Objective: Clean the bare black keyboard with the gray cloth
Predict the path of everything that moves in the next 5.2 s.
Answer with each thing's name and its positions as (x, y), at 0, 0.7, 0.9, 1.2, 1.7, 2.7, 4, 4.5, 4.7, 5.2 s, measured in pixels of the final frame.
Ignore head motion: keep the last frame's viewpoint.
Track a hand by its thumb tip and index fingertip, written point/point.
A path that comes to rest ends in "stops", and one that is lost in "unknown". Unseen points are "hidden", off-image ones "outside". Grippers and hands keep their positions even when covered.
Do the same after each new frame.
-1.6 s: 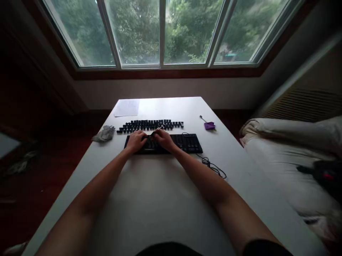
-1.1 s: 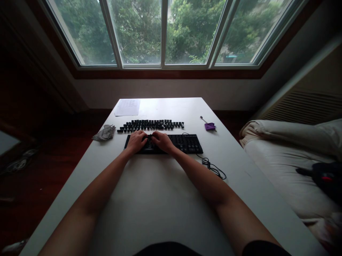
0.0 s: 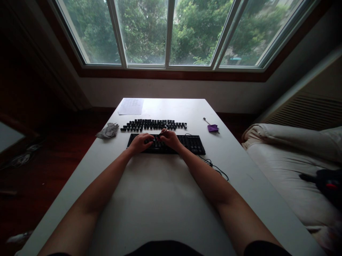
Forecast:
black keycap: hidden (157, 136) (155, 135) (147, 131) (138, 125) (139, 129) stops
left hand: (152, 142)/(154, 139) (153, 140)/(156, 137) (152, 138)/(154, 134) (146, 132)/(147, 130) (139, 126)/(138, 122) (145, 130)/(145, 129) (153, 139)/(154, 137) (153, 140)/(156, 140) (154, 142)/(157, 142) (155, 144)/(158, 141)

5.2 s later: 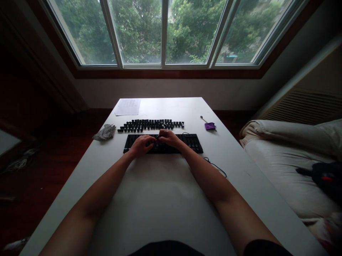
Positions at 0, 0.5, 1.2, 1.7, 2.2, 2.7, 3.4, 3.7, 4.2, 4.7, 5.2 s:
black keycap: (157, 140) (155, 137) (145, 131) (143, 129) stops
left hand: (153, 145)/(156, 141) (152, 141)/(155, 138) (145, 132)/(146, 128) (144, 130)/(146, 129) (145, 130)/(146, 129) (143, 130)/(144, 128) stops

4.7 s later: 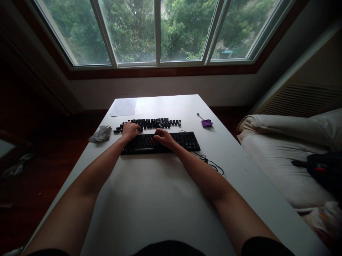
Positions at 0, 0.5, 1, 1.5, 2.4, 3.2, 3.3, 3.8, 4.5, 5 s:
left hand: (139, 131)/(140, 130) (138, 131)/(140, 129) (138, 131)/(140, 130) (138, 131)/(140, 128) (138, 131)/(141, 129) (142, 131)/(142, 130) (142, 130)/(142, 130) (143, 132)/(143, 133) (150, 150)/(151, 146) (150, 150)/(151, 148)
right hand: (153, 137)/(157, 136) (153, 137)/(156, 136) (153, 137)/(156, 136) (152, 137)/(156, 136) (153, 138)/(156, 136) (153, 137)/(156, 136) (153, 137)/(156, 136) (154, 136)/(157, 133) (154, 138)/(155, 138) (154, 143)/(154, 143)

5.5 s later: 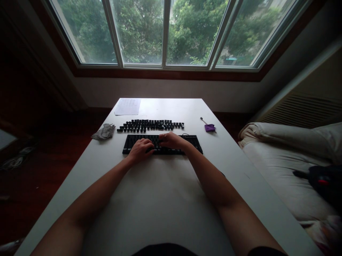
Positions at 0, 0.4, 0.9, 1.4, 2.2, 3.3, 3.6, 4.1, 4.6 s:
black keycap: (158, 144) (162, 142) (156, 141) (151, 138) (148, 129) (145, 130) (144, 130) stops
left hand: (154, 150)/(154, 149) (154, 150)/(154, 147) (153, 145)/(154, 142) (150, 141)/(152, 138) (148, 130)/(151, 129) (149, 131)/(151, 129) (151, 135)/(154, 135) (156, 146)/(158, 145) (154, 146)/(157, 144)
right hand: (162, 145)/(162, 144) (164, 144)/(165, 142) (158, 143)/(160, 141) (159, 141)/(161, 139) (161, 139)/(164, 137) (162, 138)/(164, 134) (161, 137)/(163, 133) (162, 141)/(161, 139) (159, 144)/(159, 142)

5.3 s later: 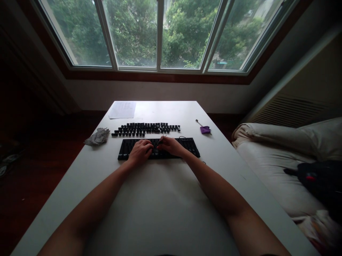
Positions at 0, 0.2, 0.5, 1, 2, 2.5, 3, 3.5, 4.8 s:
black keycap: hidden hidden hidden hidden (160, 148) (162, 146) (156, 145) (152, 142) (147, 133)
left hand: (152, 149)/(154, 148) (151, 150)/(154, 148) (151, 150)/(154, 148) (151, 150)/(154, 149) (151, 150)/(153, 148) (151, 150)/(154, 147) (151, 149)/(155, 146) (151, 146)/(154, 141) (147, 135)/(149, 134)

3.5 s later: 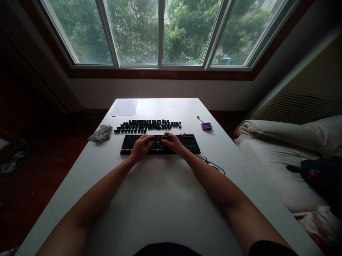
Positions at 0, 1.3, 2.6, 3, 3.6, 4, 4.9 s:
black keycap: (153, 138) (148, 130) stops
left hand: (152, 142)/(155, 137) (148, 132)/(150, 130) (148, 132)/(150, 132) (148, 135)/(150, 132) (149, 133)/(150, 133) (150, 134)/(153, 132) (151, 132)/(152, 132)

